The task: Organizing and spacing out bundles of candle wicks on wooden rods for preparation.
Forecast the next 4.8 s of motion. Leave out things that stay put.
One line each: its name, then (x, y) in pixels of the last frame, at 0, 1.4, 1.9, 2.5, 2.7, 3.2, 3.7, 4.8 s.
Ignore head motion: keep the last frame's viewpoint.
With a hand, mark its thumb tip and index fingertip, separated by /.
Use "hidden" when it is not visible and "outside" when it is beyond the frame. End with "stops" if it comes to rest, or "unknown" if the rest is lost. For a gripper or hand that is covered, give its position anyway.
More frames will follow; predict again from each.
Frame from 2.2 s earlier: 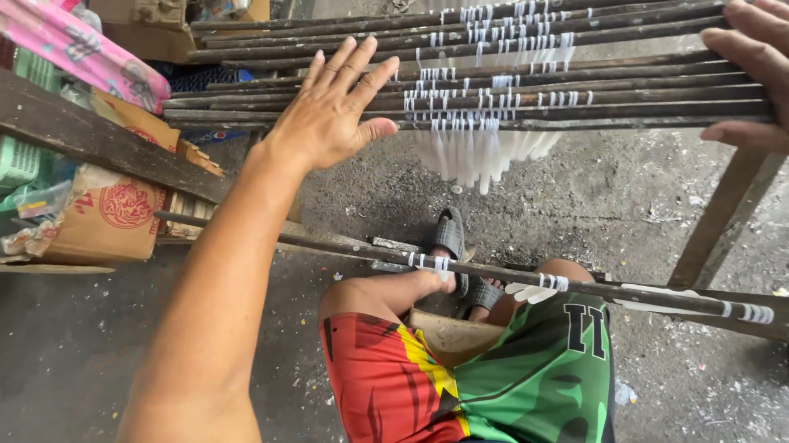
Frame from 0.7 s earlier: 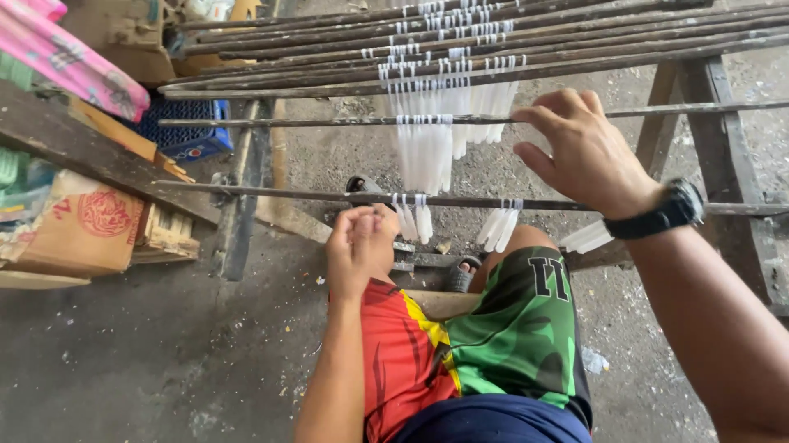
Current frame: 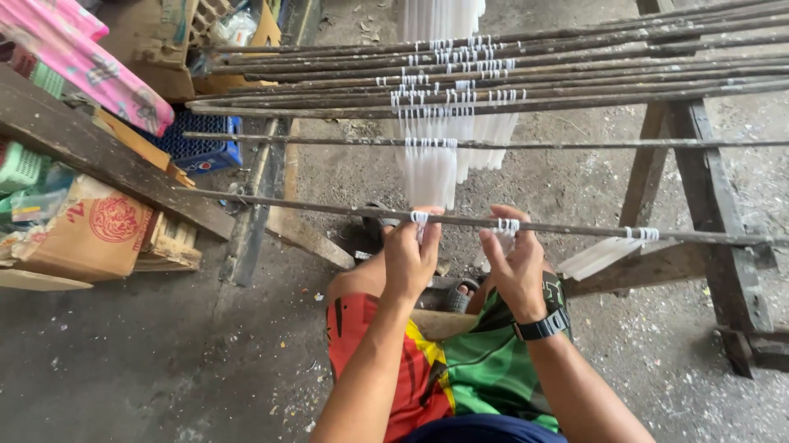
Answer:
wooden rod with hanging candles: (481, 145) (454, 138) (457, 143) (457, 143) (459, 141) (464, 134) stops
bundle of white candles: hidden hidden hidden (470, 180) (477, 182) (476, 183) (465, 170) (560, 163)
left hand: (440, 222)/(441, 223) (453, 155)/(450, 146) (447, 164)/(444, 160) (445, 157)/(443, 155) (441, 152)/(439, 147) (440, 136)/(445, 133) (440, 135)/(445, 132) (432, 133)/(435, 135)
right hand: (484, 233)/(492, 213) (453, 167)/(464, 160) (446, 172)/(456, 156) (456, 171)/(456, 165) (474, 161)/(470, 164) (474, 157)/(468, 172) (471, 143)/(477, 136) (597, 139)/(602, 132)

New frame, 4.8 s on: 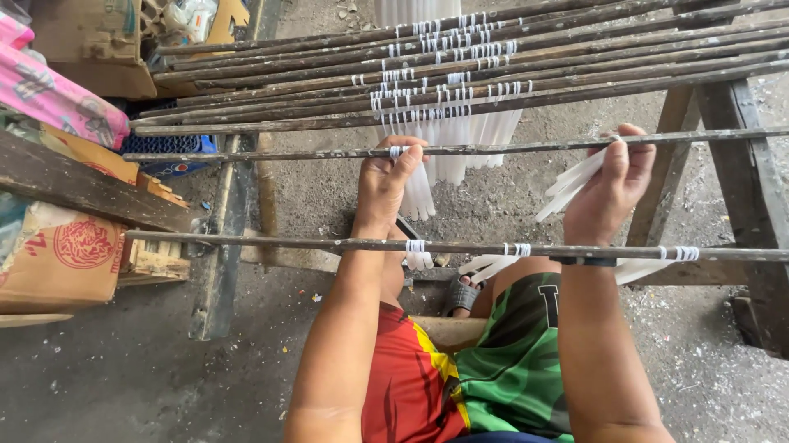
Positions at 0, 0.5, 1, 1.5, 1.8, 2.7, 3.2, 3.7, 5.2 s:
wooden rod with hanging candles: (459, 150) (470, 147) (443, 151) (440, 153) (441, 152) (437, 158) (444, 159) stops
bundle of white candles: hidden hidden hidden hidden hidden (434, 193) (446, 199) (452, 198) (478, 206)
left hand: (418, 153)/(421, 151) (410, 155)/(412, 145) (407, 174)/(396, 163) (403, 172)/(394, 165) (408, 172)/(395, 164) (397, 170)/(398, 166) (408, 182)/(411, 173) (407, 181)/(409, 172) (378, 148)/(403, 159)
right hand: (615, 145)/(621, 135) (505, 194)/(497, 184) (415, 183)/(419, 161) (419, 185)/(421, 165) (421, 182)/(425, 167) (427, 182)/(425, 177) (445, 186)/(433, 177) (458, 191)/(443, 167) (502, 164)/(503, 152)

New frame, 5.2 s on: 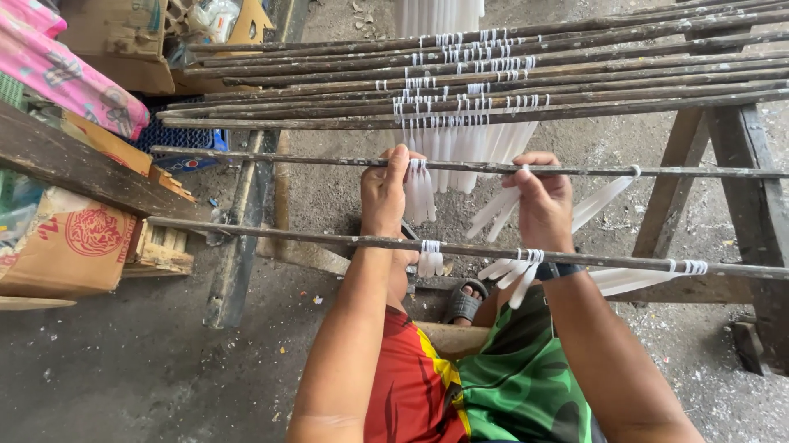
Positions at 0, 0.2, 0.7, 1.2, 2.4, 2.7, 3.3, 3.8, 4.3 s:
wooden rod with hanging candles: (469, 166) (476, 166) (477, 165) (484, 163) (487, 168) (484, 164) (479, 237) (470, 239) (470, 239)
bundle of white candles: (498, 209) (531, 207) (519, 199) (524, 203) (517, 197) (517, 197) (506, 270) (505, 269) hidden
left hand: (401, 150)/(423, 163) (397, 156)/(431, 160) (397, 165)/(420, 158) (413, 166)/(420, 177) (381, 183)/(386, 172) (376, 169)/(391, 155) (385, 234)/(391, 223) (388, 206)/(396, 199) (394, 146)/(392, 140)
right hand: (519, 172)/(521, 161) (559, 167)/(550, 160) (558, 165)/(546, 160) (544, 165)/(535, 155) (558, 189)/(552, 168) (579, 172)/(578, 142) (583, 239)/(577, 218) (540, 184)/(526, 165) (505, 138)/(503, 121)

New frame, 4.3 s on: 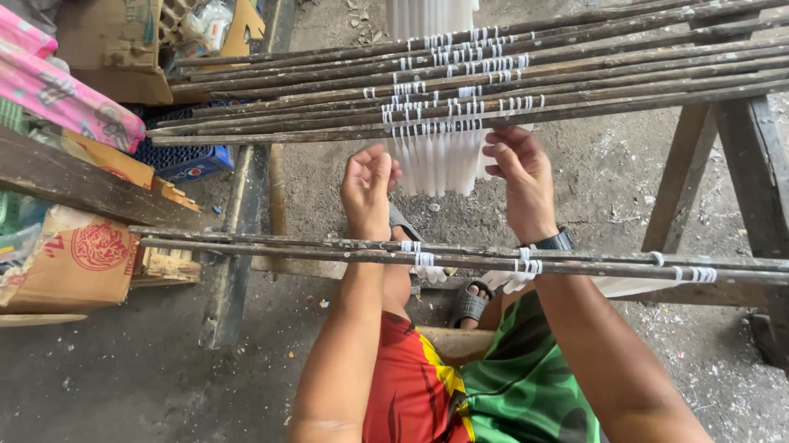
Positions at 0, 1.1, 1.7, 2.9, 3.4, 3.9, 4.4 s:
wooden rod with hanging candles: (466, 124) (475, 157) (474, 158) (491, 157) (479, 157) (469, 159) (467, 159)
bundle of white candles: hidden hidden (480, 193) (598, 187) (612, 188) stops
left hand: (383, 158)/(381, 151) (381, 154)/(389, 154) (381, 155)/(390, 155) (386, 158)/(397, 160) (382, 155)/(392, 156) stops
right hand: (498, 144)/(496, 127) (461, 178)/(466, 175) (467, 175)/(472, 176) (649, 153)/(659, 151) (551, 196)/(580, 175) (442, 190)/(453, 183) (443, 181)/(449, 182)

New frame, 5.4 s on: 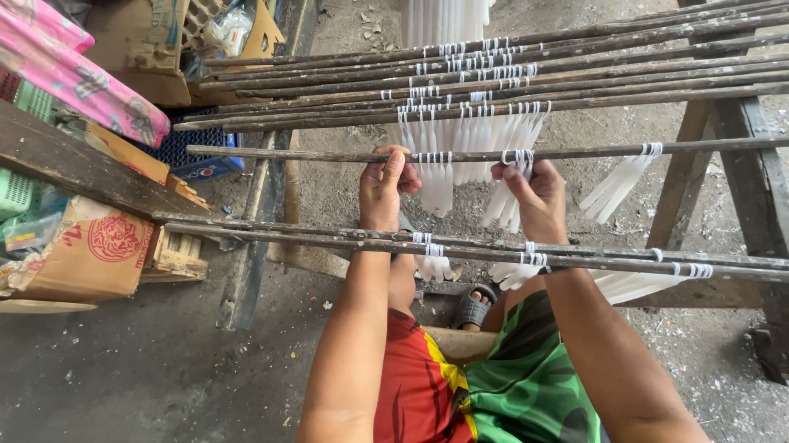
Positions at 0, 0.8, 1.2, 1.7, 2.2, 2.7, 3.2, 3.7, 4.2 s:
wooden rod with hanging candles: (486, 156) (488, 155) (498, 153) (498, 155) (506, 161) (504, 208) (499, 239) (481, 236) (481, 236)
bundle of white candles: (618, 185) (618, 185) (618, 185) (618, 185) (626, 201) (628, 249) (619, 299) (622, 292) hidden
bundle of white candles: (508, 197) (513, 185) (513, 185) (513, 185) (521, 195) (522, 240) (508, 286) (504, 282) hidden
left hand: (397, 153)/(406, 153) (396, 151)/(404, 152) (424, 167)/(408, 149) (444, 165)/(435, 179) (370, 159)/(392, 148) (359, 210)/(381, 197) (364, 248)/(375, 217) (382, 205)/(393, 191) (407, 128)/(397, 94)
right hand: (506, 169)/(503, 170) (538, 179)/(538, 158) (544, 199)/(545, 169) (550, 229)/(547, 199) (571, 316)/(562, 305) (710, 258)/(727, 204) (713, 266)/(706, 230) (571, 257)/(557, 242) (556, 151)/(562, 133)

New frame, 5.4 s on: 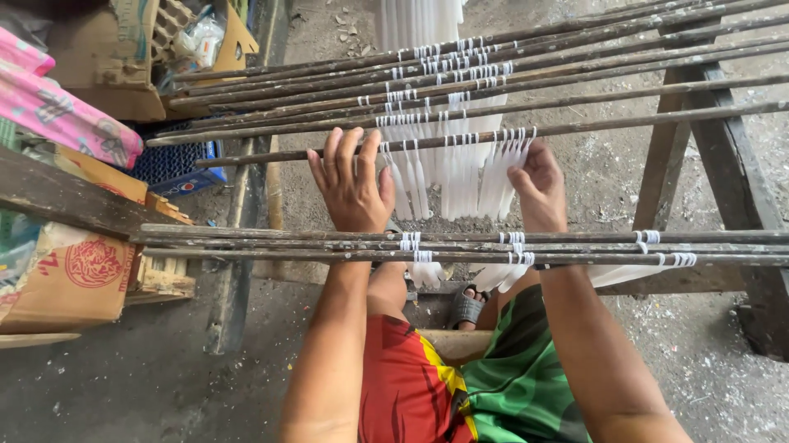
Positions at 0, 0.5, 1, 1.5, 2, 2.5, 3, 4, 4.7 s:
bundle of white candles: (502, 178) (497, 171) (504, 178) (529, 172) (589, 157) (623, 158) stops
bundle of white candles: (461, 180) (461, 180) (461, 180) (461, 180) (461, 180) (461, 180) (459, 171) (508, 176) (500, 166)
right hand: (515, 170)/(516, 150) (500, 171)/(504, 160) (493, 167)/(497, 159) (560, 139)/(549, 139) (647, 136)/(656, 128) (557, 160)/(577, 141) (459, 175)/(467, 162) (504, 157)/(502, 149) (541, 154)/(518, 134)

